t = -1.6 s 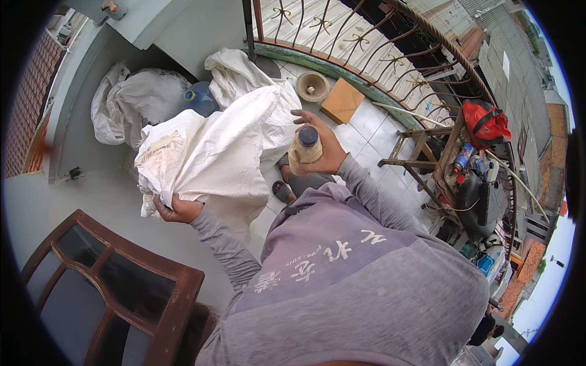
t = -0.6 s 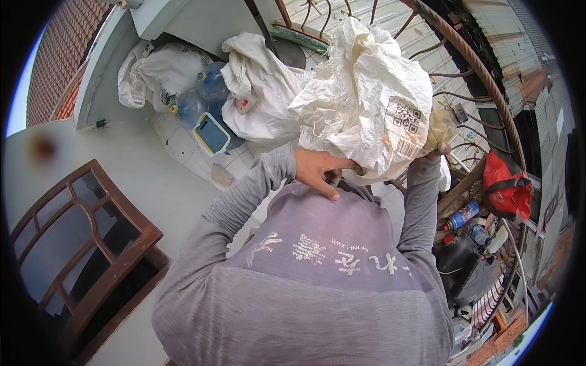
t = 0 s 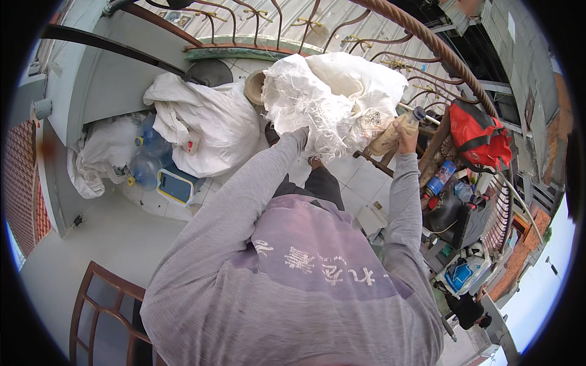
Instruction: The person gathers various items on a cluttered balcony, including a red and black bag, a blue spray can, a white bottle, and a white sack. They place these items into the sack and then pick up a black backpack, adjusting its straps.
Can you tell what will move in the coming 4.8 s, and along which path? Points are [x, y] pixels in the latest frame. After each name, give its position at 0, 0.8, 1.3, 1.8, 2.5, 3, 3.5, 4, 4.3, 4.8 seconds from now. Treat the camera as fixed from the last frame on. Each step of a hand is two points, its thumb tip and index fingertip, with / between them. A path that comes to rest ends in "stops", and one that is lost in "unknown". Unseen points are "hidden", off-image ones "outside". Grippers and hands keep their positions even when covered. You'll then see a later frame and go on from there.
white woven sack with frayed edge: [331, 101] [349, 121] [376, 143] [351, 106] [377, 125] [383, 123] [379, 122] [361, 118] [374, 128] [389, 144]
tan plastic bottle with dark cap: [394, 134] [405, 169] [451, 217] [469, 187] hidden hidden hidden hidden hidden hidden
clear water bottle with blue label: [465, 192] [465, 192] [465, 192] [465, 192] [465, 192] [475, 202] [364, 122] hidden hidden hidden
blue spray can: [440, 178] [440, 178] [440, 178] [440, 178] [440, 178] [440, 178] [440, 178] [443, 176] [440, 164] hidden
left hand: [313, 135]/[311, 126] [310, 120]/[289, 124] [322, 135]/[314, 136] [298, 99]/[304, 88] [321, 110]/[335, 101] [341, 100]/[345, 105] [333, 101]/[345, 92] [295, 86]/[302, 89] [316, 108]/[319, 110] [358, 139]/[356, 99]
right hand: [391, 126]/[399, 117] [410, 165]/[403, 148] [460, 226]/[462, 193] [464, 180]/[475, 185] [411, 146]/[420, 148] [483, 213]/[482, 215] [360, 129]/[383, 115] [420, 165]/[440, 171] [429, 172]/[442, 165] [353, 123]/[352, 118]

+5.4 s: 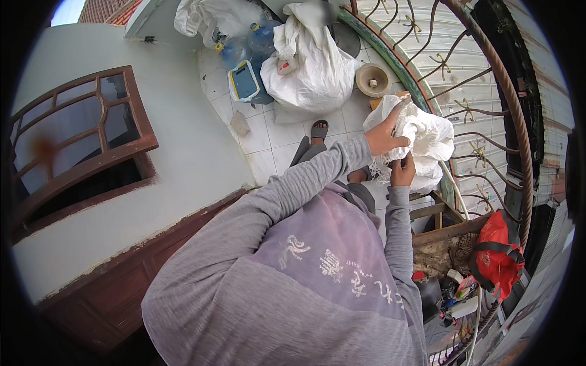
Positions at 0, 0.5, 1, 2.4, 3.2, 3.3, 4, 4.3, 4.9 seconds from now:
white woven sack with frayed edge: [414, 142] [394, 123] [372, 106] [417, 154] [414, 159] [416, 161] [435, 175] [438, 186] [443, 183]
small white container with red label: [287, 66] [287, 66] [302, 69] hidden hidden hidden hidden hidden hidden
white bottle with green cap: [463, 294] [463, 294] [463, 294] [463, 294] [463, 301] [463, 302] [474, 290] [480, 287] hidden
left hand: [404, 139]/[403, 100] [292, 81]/[280, 83] [304, 69]/[298, 72] [430, 52]/[435, 64] [423, 97]/[419, 94] [423, 98]/[419, 94] [459, 104]/[455, 104] [466, 123]/[463, 120] [467, 115]/[465, 110]
right hand: [395, 156]/[406, 145] [381, 172]/[390, 170] [340, 152]/[349, 149] [405, 140]/[421, 132] [462, 286]/[462, 292] [464, 298]/[462, 301] [471, 311]/[475, 307] [480, 309]/[484, 304] [412, 177]/[422, 168]

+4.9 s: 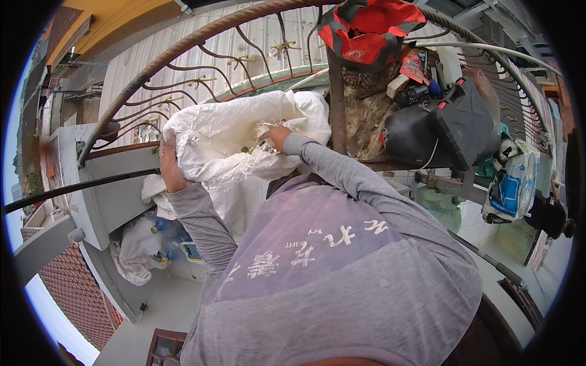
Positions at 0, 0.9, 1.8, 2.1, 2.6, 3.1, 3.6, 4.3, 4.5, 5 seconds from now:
white woven sack with frayed edge: [243, 137] [258, 137] [223, 145] [230, 144] [266, 126] [264, 138] [255, 142] [257, 138] [257, 138] [269, 130]
cream bottle with red nozzle: [397, 86] [397, 86] [397, 86] [397, 86] [397, 86] [393, 85] [430, 76] hidden hidden hidden
black device with cord: [414, 94] [414, 94] [414, 94] [414, 94] [414, 94] [414, 94] [414, 94] [414, 94] [406, 92] [441, 82]
left hand: [167, 134]/[173, 125] [171, 148]/[175, 141] [158, 140]/[161, 127] [165, 141]/[167, 129] [190, 117]/[191, 109] [192, 137]/[194, 128] [189, 130]/[191, 122] [166, 148]/[172, 136] [170, 150]/[173, 140] [186, 127]/[192, 117]
right hand: [267, 147]/[261, 135] [432, 57]/[427, 54] [264, 154]/[247, 134] [321, 121]/[319, 109] [403, 78]/[413, 62] [396, 87]/[386, 75] [436, 75]/[454, 65] [403, 103]/[396, 77] [405, 103]/[396, 82] [439, 76]/[423, 72]

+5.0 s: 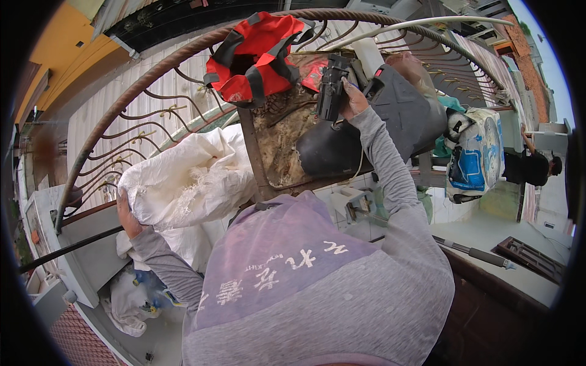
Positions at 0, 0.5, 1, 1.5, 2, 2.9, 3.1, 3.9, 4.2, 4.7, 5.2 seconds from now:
white woven sack with frayed edge: [190, 178] [198, 182] [199, 180] [233, 178] [218, 188] [219, 207] [216, 214] [229, 196] [228, 179] [222, 176] [222, 176]
black device with cord: [332, 87] [340, 181] [294, 157] [227, 247] [318, 319] [326, 316] [329, 315] hidden hidden hidden hidden
black tool case with red latches: [403, 110] [403, 110] [403, 110] [403, 110] [403, 110] [403, 110] [403, 110] [403, 110] [396, 119] [324, 146] [374, 155]
left hand: [121, 191]/[125, 181] [138, 158]/[147, 153] [155, 143]/[166, 139] [180, 122]/[186, 117] [197, 155]/[193, 139] [151, 236]/[149, 224] [153, 241]/[151, 230] [205, 209]/[203, 198] [225, 181]/[218, 170] [305, 129]/[310, 123] [364, 150]/[353, 152]
right hand: [345, 78]/[327, 79] [374, 163]/[362, 143] [316, 135]/[303, 121] [237, 178]/[199, 173] [325, 323]/[325, 313] [322, 311]/[324, 318] [323, 310]/[326, 316] [386, 195]/[374, 181] [404, 145]/[392, 148] [349, 179]/[323, 174] [366, 160]/[366, 158]

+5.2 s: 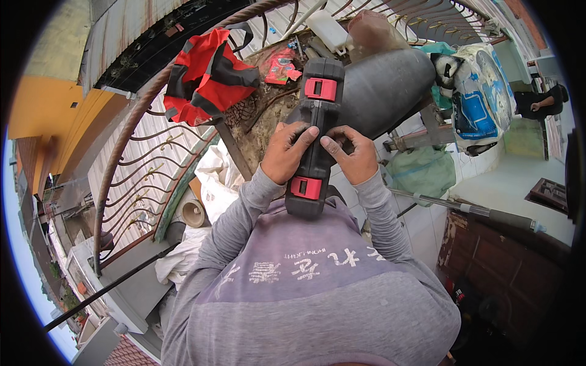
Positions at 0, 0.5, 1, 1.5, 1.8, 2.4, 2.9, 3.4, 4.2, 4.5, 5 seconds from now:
black tool case with red latches: [316, 137] [317, 144] [287, 144] [288, 142] [281, 142] [274, 143] [306, 141] [301, 149] [318, 144] [305, 151] [310, 165]
left hand: [316, 132]/[313, 136] [315, 136]/[308, 142] [250, 107]/[238, 119] [238, 115]/[238, 124] [272, 175]/[262, 174] [259, 170]/[250, 159] [304, 145]/[295, 137] [305, 146]/[295, 121] [282, 110]/[264, 82] [271, 115]/[295, 98] [286, 124]/[291, 117]
right hand: [320, 143]/[328, 138] [316, 161]/[322, 153] [252, 169]/[263, 155] [259, 160]/[275, 149] [263, 151]/[280, 143] [263, 149]/[282, 136] [324, 141]/[337, 127] [317, 157]/[326, 140] [334, 148]/[344, 131] [324, 154]/[330, 135] [324, 158]/[323, 135]

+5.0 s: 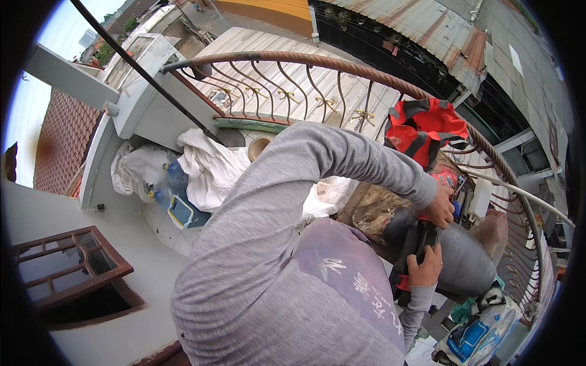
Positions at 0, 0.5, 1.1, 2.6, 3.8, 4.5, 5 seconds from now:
black tool case with red latches: [417, 254] [427, 243] [425, 247] [405, 243] [452, 277] [455, 275] [458, 276]
left hand: [426, 218]/[434, 220] [413, 212]/[418, 213] [427, 237]/[422, 211] [409, 212]/[405, 200] [445, 240]/[445, 225] [425, 193]/[427, 176] [457, 206]/[453, 194]
right hand: [415, 259]/[429, 248] [427, 259]/[438, 255] [428, 263]/[439, 258] [428, 275]/[426, 276] [428, 308]/[430, 296] [430, 299]/[422, 292] [424, 295]/[415, 290]

